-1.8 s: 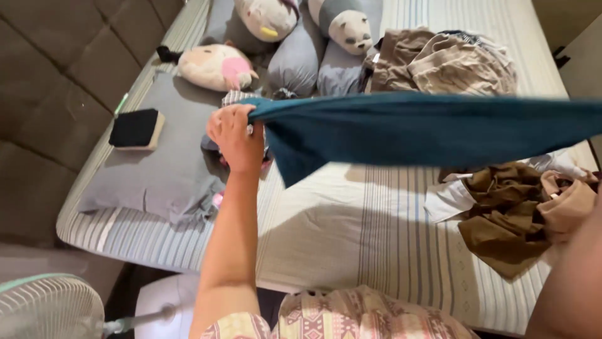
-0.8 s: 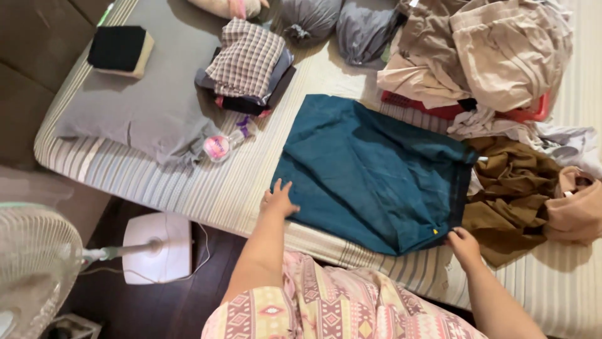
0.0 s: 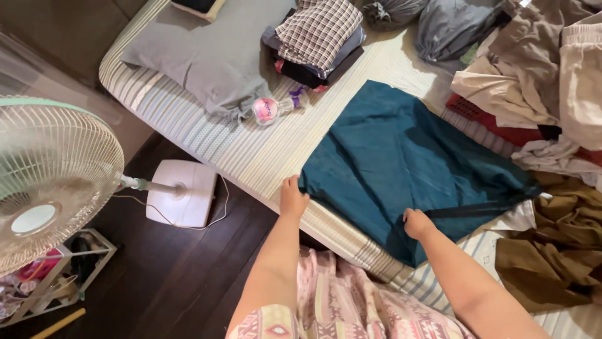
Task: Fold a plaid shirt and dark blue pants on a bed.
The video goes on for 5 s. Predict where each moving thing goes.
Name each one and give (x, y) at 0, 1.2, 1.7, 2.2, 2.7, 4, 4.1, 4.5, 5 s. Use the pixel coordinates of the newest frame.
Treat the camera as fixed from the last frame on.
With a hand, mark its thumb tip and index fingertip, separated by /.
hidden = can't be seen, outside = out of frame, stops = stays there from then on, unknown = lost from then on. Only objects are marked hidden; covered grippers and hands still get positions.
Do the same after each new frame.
dark teal-blue shorts: (404, 169) (427, 198) (436, 184) (504, 171) (487, 187) (525, 227) (526, 226) (515, 225) (544, 244)
left hand: (303, 191)/(296, 177) (389, 149)/(393, 146) (374, 116)/(377, 114) (318, 110)/(345, 106) (314, 168)/(325, 164) (329, 159)/(352, 157) (327, 160)/(351, 161) (334, 157)/(347, 157) (297, 140)/(304, 129)
right hand: (409, 221)/(405, 218) (483, 294)/(483, 285) (554, 304)/(557, 298) outside outside outside outside outside outside

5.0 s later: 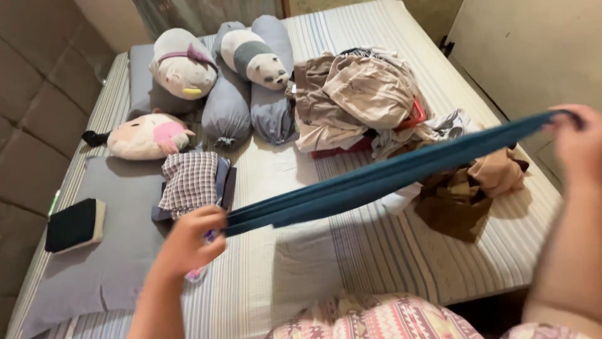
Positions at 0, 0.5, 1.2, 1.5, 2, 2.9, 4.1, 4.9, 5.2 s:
dark teal-blue shorts: (386, 176) (343, 169) (330, 225) (327, 227) (342, 208) (346, 232) (345, 228) (341, 234) (337, 235)
left hand: (221, 242)/(219, 232) (193, 143)/(186, 143) (246, 298)/(246, 292) (244, 276)/(242, 268) (308, 199)/(297, 181) (331, 209)/(329, 203) (334, 187)/(333, 188) (328, 200)/(315, 198) (322, 202)/(317, 196)
right hand: (541, 113)/(536, 109) (495, 81)/(492, 82) (427, 250)/(434, 244) (426, 241)/(429, 234) (374, 177)/(373, 153) (350, 195)/(357, 188) (342, 200)/(351, 180) (335, 213)/(337, 204) (334, 205)/(335, 198)

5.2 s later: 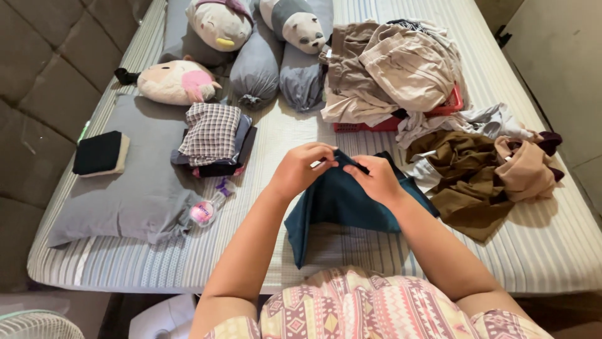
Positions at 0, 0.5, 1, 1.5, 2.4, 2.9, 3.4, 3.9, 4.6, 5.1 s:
dark teal-blue shorts: (343, 200) (346, 200) (340, 193) (322, 156) (353, 136) (347, 203) (353, 172) (330, 172) (322, 176) (301, 130)
left hand: (333, 164)/(329, 157) (337, 170)/(332, 161) (329, 155)/(323, 149) (192, 101)/(175, 104) (227, 182)/(232, 174) (266, 223)/(267, 222) (349, 126)/(349, 115) (291, 100)/(286, 96) (239, 114)/(231, 112) (251, 168)/(248, 145)
right hand: (345, 170)/(347, 164) (346, 173)/(349, 158) (352, 186)/(361, 175) (431, 203)/(436, 195) (496, 165)/(492, 160) (450, 222)/(448, 220) (356, 128)/(366, 84) (387, 153)/(391, 145) (392, 88)/(395, 76) (380, 146)/(372, 140)

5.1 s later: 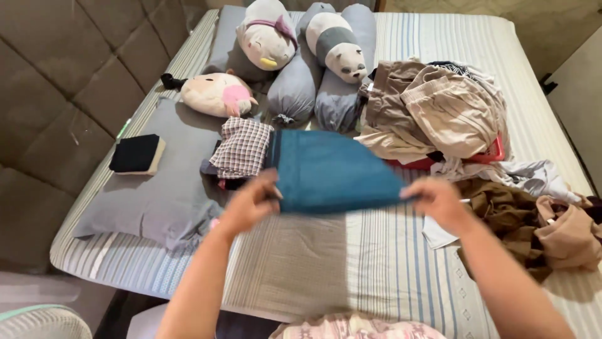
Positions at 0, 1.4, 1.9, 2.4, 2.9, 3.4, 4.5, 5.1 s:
dark teal-blue shorts: (331, 174) (323, 230) (317, 190) (324, 194) (326, 215) (334, 220) (335, 223) (345, 241)
left hand: (275, 206)/(276, 181) (292, 210)/(273, 206) (273, 167)/(274, 175) (291, 229)/(287, 233) (296, 253)/(291, 257) (306, 273)/(308, 264) (319, 299)/(312, 305) (336, 300)/(332, 303)
right hand: (411, 202)/(404, 195) (346, 198)/(356, 189) (368, 150)/(367, 153) (378, 216)/(379, 221) (380, 244)/(382, 247) (390, 265)/(385, 258) (335, 309)/(320, 270) (337, 312)/(330, 287)

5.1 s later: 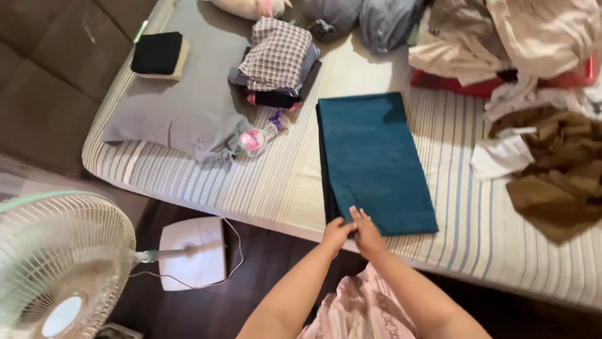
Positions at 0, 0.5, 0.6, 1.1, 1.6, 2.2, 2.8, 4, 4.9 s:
dark teal-blue shorts: (373, 165) (368, 175) (368, 176) (358, 163) (350, 172) (385, 57) (364, 144) (349, 145) (350, 153)
left hand: (353, 221)/(349, 223) (337, 174)/(336, 171) (334, 164)/(332, 162) (322, 114)/(319, 113) (327, 149)/(324, 151) (324, 36)/(327, 50) (321, 165)/(316, 167) (328, 132)/(314, 116) (311, 156)/(322, 145)
right hand: (353, 232)/(350, 208) (346, 237)/(345, 215) (345, 241)/(344, 217) (336, 239)/(323, 211) (383, 156)/(394, 148) (457, 63)/(448, 66) (409, 188)/(407, 194) (376, 148)/(387, 134) (397, 173)/(383, 157)

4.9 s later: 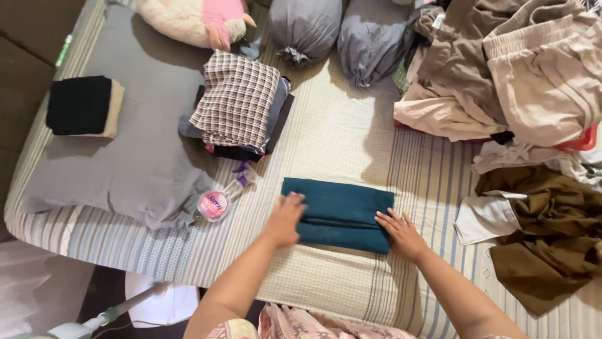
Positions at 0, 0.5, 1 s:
dark teal-blue shorts: (339, 215) (352, 235) (334, 244)
left hand: (293, 221)/(305, 207) (300, 224)/(302, 218) (296, 250)/(279, 242)
right hand: (392, 235)/(375, 217) (416, 213)/(401, 206) (373, 234)/(384, 222)

